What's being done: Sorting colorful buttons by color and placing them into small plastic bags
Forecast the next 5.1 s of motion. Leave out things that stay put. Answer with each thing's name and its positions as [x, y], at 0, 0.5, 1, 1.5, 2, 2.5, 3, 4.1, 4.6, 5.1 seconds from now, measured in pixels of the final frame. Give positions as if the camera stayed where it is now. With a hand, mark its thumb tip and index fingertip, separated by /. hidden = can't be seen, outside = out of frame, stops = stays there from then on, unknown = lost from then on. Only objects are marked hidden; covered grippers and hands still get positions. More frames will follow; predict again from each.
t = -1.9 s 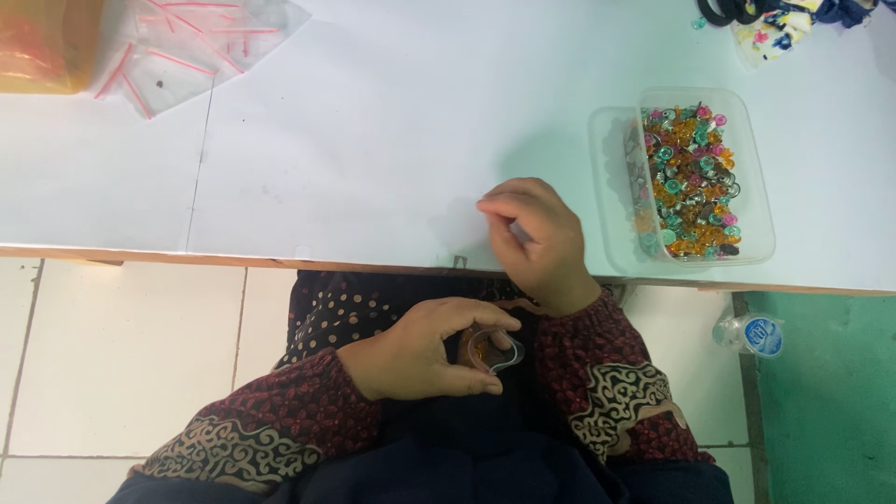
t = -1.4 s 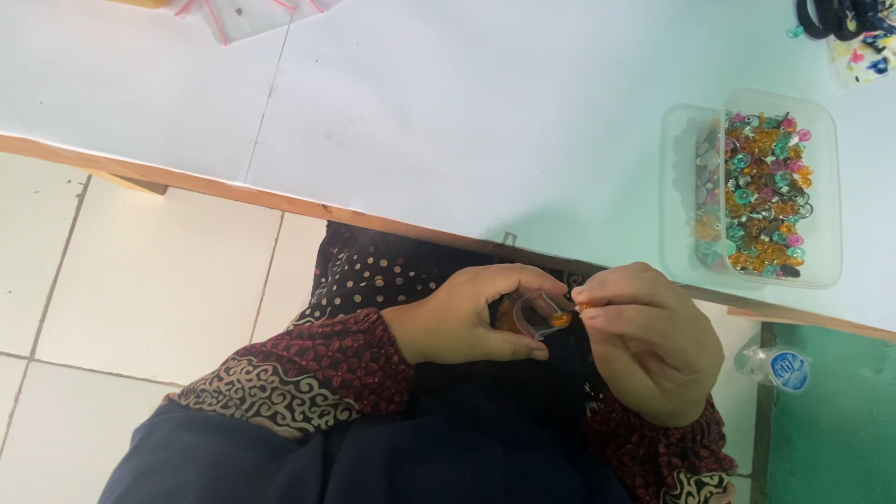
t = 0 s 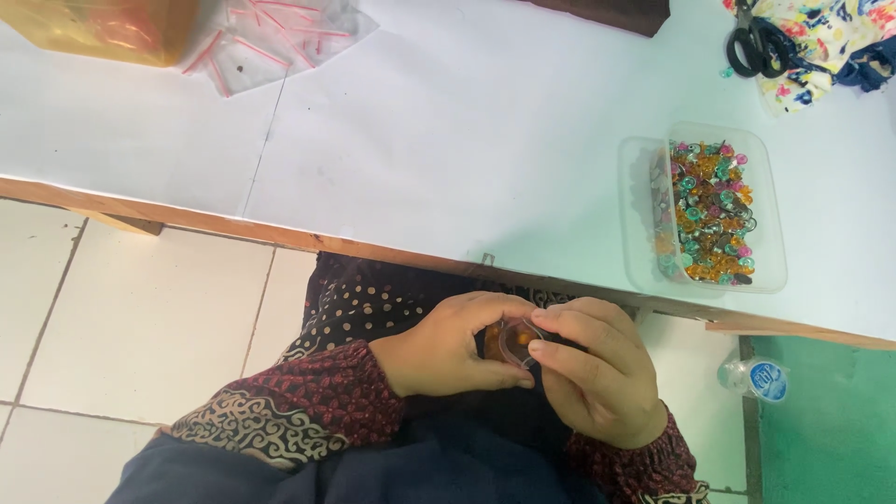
small clear zip bag with orange buttons: [512, 343] [510, 345] [520, 340] [528, 334] [531, 316] [534, 310] [525, 331] [517, 311] stops
left hand: [529, 383]/[542, 319] [519, 388]/[544, 313] [514, 373]/[542, 300] [508, 354]/[531, 348] [506, 318]/[524, 325] [502, 309]/[520, 315] [510, 334]/[520, 308] [507, 337]/[518, 318] [502, 341]/[511, 317] [499, 341]/[508, 319]
right hand: [548, 348]/[536, 346] [554, 336]/[520, 336] [551, 329]/[542, 341] [560, 316]/[556, 316] [570, 309]/[582, 291] [522, 329]/[531, 304] [508, 342]/[520, 322] [521, 337]/[522, 320] [525, 329]/[526, 311] [518, 328]/[522, 309]

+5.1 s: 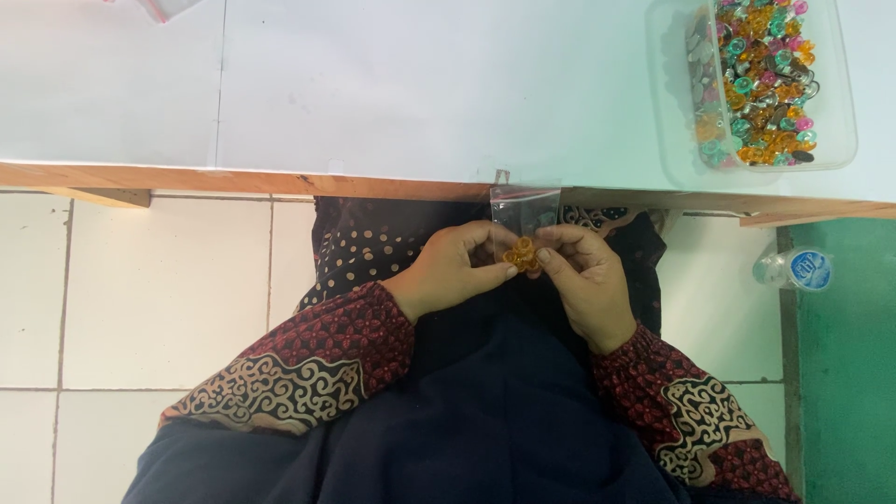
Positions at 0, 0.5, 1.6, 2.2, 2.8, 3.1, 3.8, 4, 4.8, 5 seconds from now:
small clear zip bag with orange buttons: [525, 232] [515, 235] [519, 232] [516, 259] [512, 263] [506, 265] [512, 271] [508, 258] [479, 85] [494, 84]
left hand: [516, 268]/[523, 244] [511, 261]/[514, 250] [508, 259]/[512, 252] [508, 242]/[518, 245] [504, 241]/[515, 244] [501, 240]/[513, 245] [500, 261]/[512, 261] [492, 249]/[504, 250] [421, 123]/[433, 107] [484, 162]/[490, 104]
right hand: [536, 252]/[538, 231] [520, 263]/[524, 234] [510, 269]/[516, 233] [529, 250]/[530, 247] [550, 248]/[549, 241] [545, 251]/[546, 247] [544, 261]/[543, 244] [523, 271]/[526, 263] [566, 118]/[565, 109] [546, 122]/[545, 97]

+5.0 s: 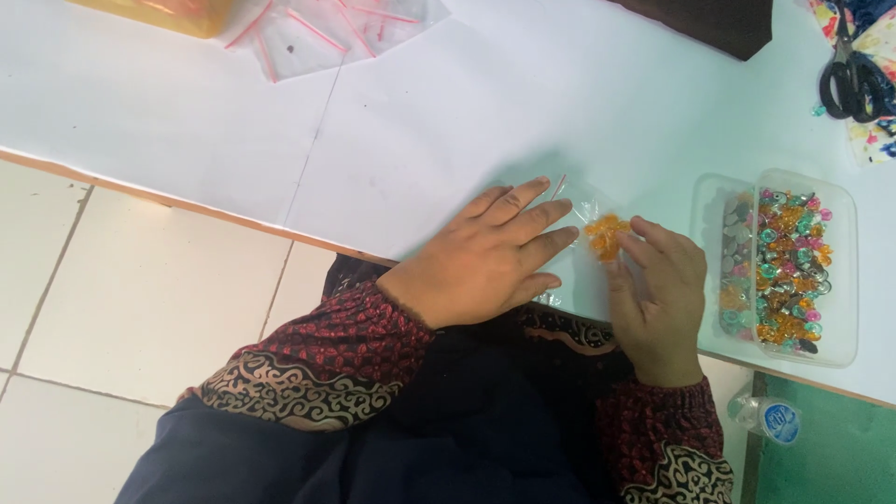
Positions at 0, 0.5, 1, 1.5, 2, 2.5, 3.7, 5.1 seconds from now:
small clear zip bag with orange buttons: [589, 224] [581, 242] [582, 251] [581, 251] [577, 245] [583, 241] [580, 237] [568, 238]
left hand: [556, 283]/[574, 232] [543, 315]/[547, 264] [528, 328]/[546, 281] [526, 318]/[541, 277] [520, 320]/[549, 274] [524, 315]/[552, 267] [526, 301]/[548, 262] [527, 293]/[538, 263]
right hand: [617, 258]/[623, 237] [614, 264]/[620, 242] [630, 254]/[636, 239] [607, 245]/[613, 250] [584, 258]/[594, 228] [559, 269]/[582, 214] [553, 299]/[579, 254] [542, 298]/[564, 261]

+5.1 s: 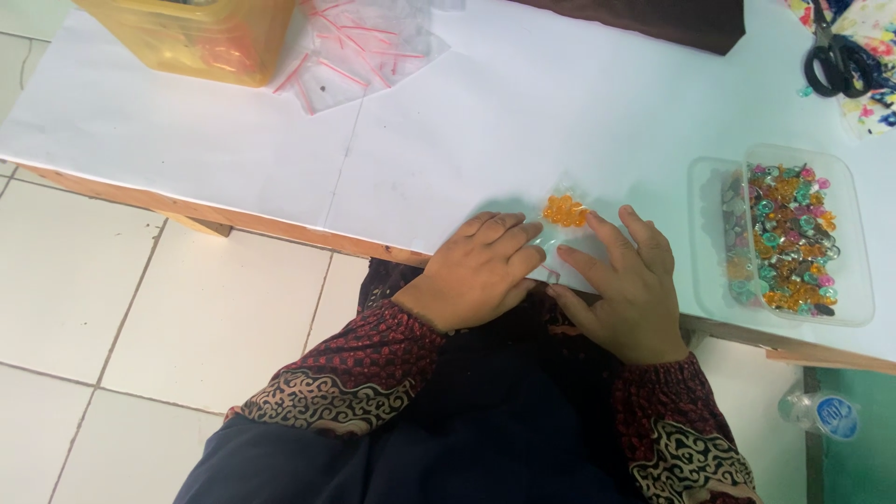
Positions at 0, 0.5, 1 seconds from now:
small clear zip bag with orange buttons: [563, 224] [535, 286] [411, 338]
left hand: [535, 281]/[540, 250] [514, 321]/[512, 313] [365, 309]/[376, 308]
right hand: [549, 285]/[565, 250] [542, 319]/[540, 315] [460, 291]/[457, 294]

